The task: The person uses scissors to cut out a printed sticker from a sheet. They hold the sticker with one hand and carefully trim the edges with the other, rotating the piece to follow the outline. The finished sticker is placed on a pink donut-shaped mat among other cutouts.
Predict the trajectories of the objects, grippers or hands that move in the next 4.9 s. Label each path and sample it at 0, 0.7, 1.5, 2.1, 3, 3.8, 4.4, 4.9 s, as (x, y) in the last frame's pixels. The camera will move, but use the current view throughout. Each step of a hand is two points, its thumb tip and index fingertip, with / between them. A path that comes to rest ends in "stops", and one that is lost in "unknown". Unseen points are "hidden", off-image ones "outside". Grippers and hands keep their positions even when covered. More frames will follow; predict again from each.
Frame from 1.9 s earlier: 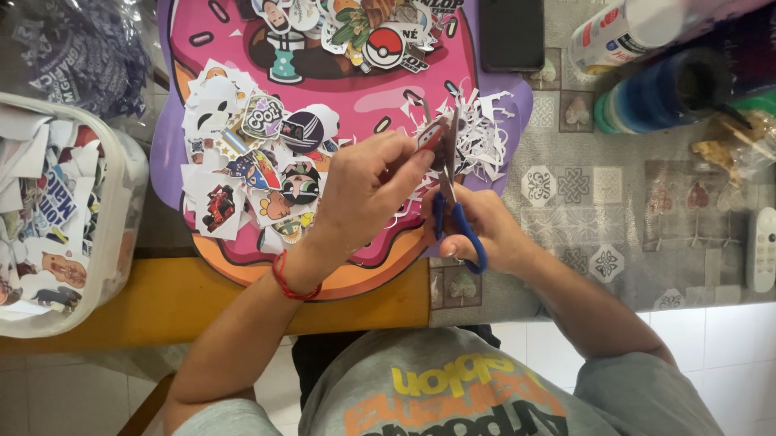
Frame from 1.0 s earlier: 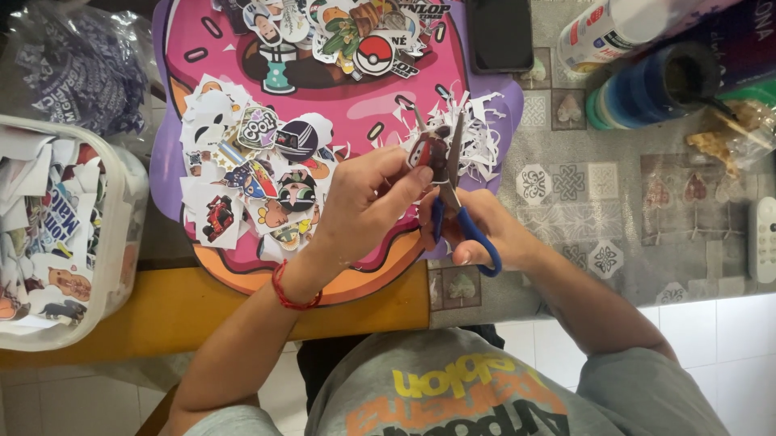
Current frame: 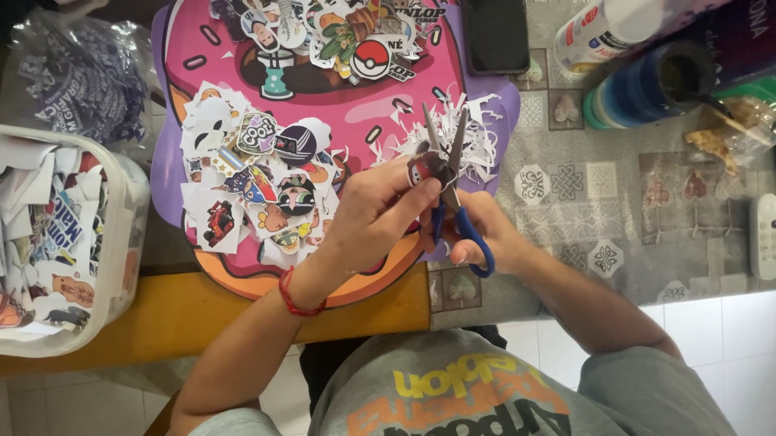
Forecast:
red cartoon car sticker: (427, 168) (426, 167) (420, 152) (414, 149) (427, 164) (427, 164) (427, 180) (438, 185)
left hand: (429, 179)/(426, 213) (434, 179)/(430, 210) (413, 164)/(402, 194) (407, 157)/(394, 193) (425, 173)/(403, 208) (434, 178)/(414, 207) (420, 163)/(418, 185) (428, 170)/(425, 195)
right hand: (450, 263)/(424, 225) (448, 261)/(427, 226) (438, 257)/(424, 227) (433, 259)/(424, 227) (447, 261)/(422, 224) (448, 259)/(426, 228) (441, 268)/(427, 233) (445, 266)/(428, 233)

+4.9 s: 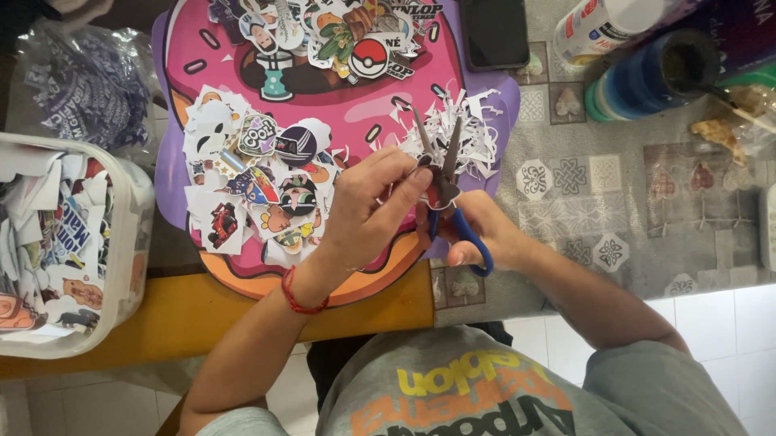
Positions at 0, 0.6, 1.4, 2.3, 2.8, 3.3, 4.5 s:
blue-handled scissors: (445, 201) (445, 198) (447, 191) (431, 204) (430, 205) (428, 205) (437, 199)
red cartoon car sticker: (436, 183) (437, 181) (419, 167) (401, 174) (399, 174) (398, 175) (413, 174)
left hand: (426, 168)/(423, 194) (423, 169)/(424, 191) (409, 162)/(419, 166) (404, 167)/(401, 172) (403, 163)/(398, 169) (405, 167)/(399, 175) (415, 166)/(415, 171)
right hand: (445, 264)/(428, 232) (446, 260)/(423, 227) (438, 249)/(425, 216) (423, 270)/(417, 235) (426, 272)/(413, 232) (423, 273)/(411, 234) (432, 265)/(416, 230)

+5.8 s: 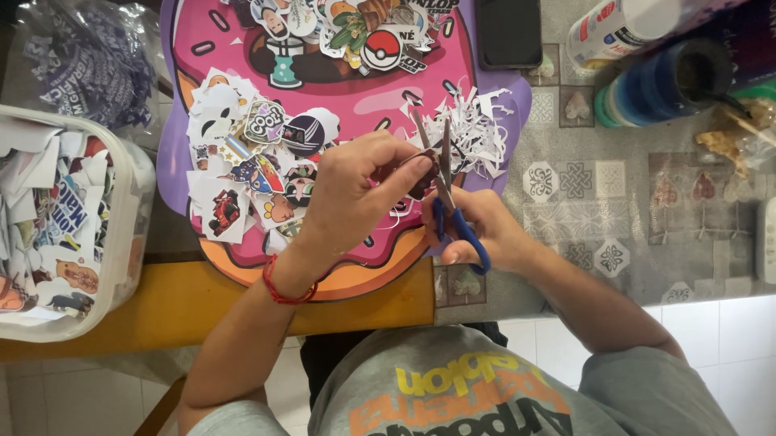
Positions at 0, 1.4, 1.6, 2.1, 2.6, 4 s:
red cartoon car sticker: (424, 172) (459, 190) stops
left hand: (426, 161)/(428, 170) (447, 180)/(443, 209) (440, 180)/(430, 208) (439, 182)/(425, 212) (435, 170)/(433, 173) (432, 169)/(431, 171)
right hand: (439, 266)/(424, 225) (463, 262)/(433, 232) (463, 264)/(436, 230) (458, 263)/(435, 231) (449, 262)/(432, 231) (445, 260)/(433, 233)

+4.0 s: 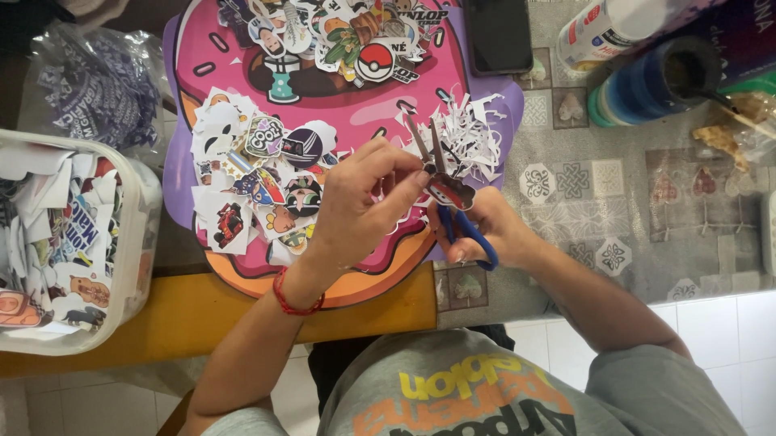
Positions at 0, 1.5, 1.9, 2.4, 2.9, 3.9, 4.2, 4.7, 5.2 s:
red cartoon car sticker: (450, 190) (434, 194) (432, 195) (431, 193) (425, 192) (416, 176) (411, 171) (397, 162) (395, 160)
left hand: (424, 175)/(424, 177) (416, 169)/(416, 175) (416, 169)/(416, 175) (415, 169)/(415, 174) (413, 168)/(412, 172) (416, 169)/(425, 172) (415, 169)/(422, 169) (410, 164)/(417, 163) (409, 163)/(414, 163)
right hand: (441, 263)/(430, 237) (446, 263)/(434, 236) (446, 263)/(434, 234) (441, 261)/(435, 236) (440, 259)/(439, 238) (440, 250)/(428, 222) (442, 251)/(432, 223) (440, 255)/(432, 229) (437, 256)/(432, 231)

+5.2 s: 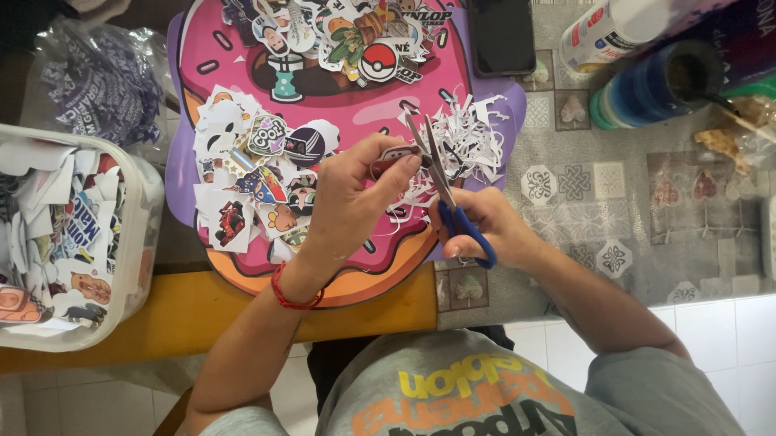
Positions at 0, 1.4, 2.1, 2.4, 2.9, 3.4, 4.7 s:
left hand: (413, 162)/(418, 162) (413, 163)/(414, 162) (410, 159)/(410, 167) (409, 160)/(408, 167) (412, 162)/(414, 167) (417, 165)/(417, 170) (417, 166)/(407, 178)

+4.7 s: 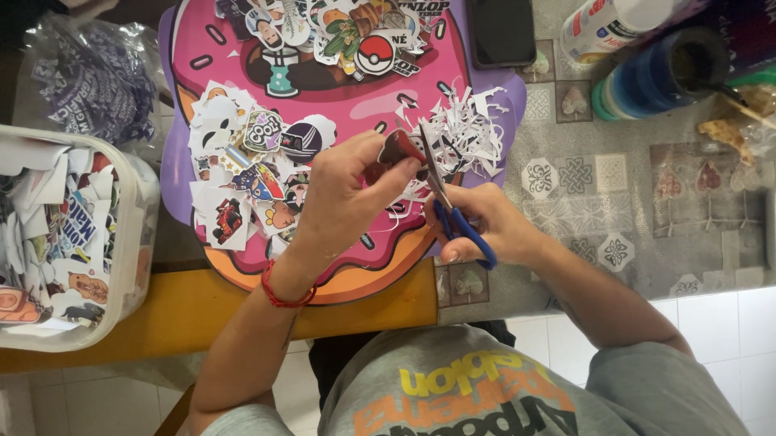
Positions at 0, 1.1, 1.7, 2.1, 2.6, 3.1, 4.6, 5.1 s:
red cartoon car sticker: (401, 149) (422, 167) (425, 170) (423, 168) (414, 166) (413, 166) (402, 142) (399, 139)
left hand: (414, 162)/(404, 175) (432, 176)/(432, 185) (438, 176)/(444, 185) (443, 174)/(449, 185) (426, 176)/(429, 190) (427, 179)/(428, 194) (407, 155)/(406, 175) (404, 151)/(403, 169)
right hand: (438, 264)/(421, 224) (454, 261)/(430, 224) (453, 259)/(439, 222) (446, 258)/(435, 222) (448, 258)/(430, 223) (450, 256)/(430, 223) (442, 254)/(436, 227) (437, 254)/(437, 230)

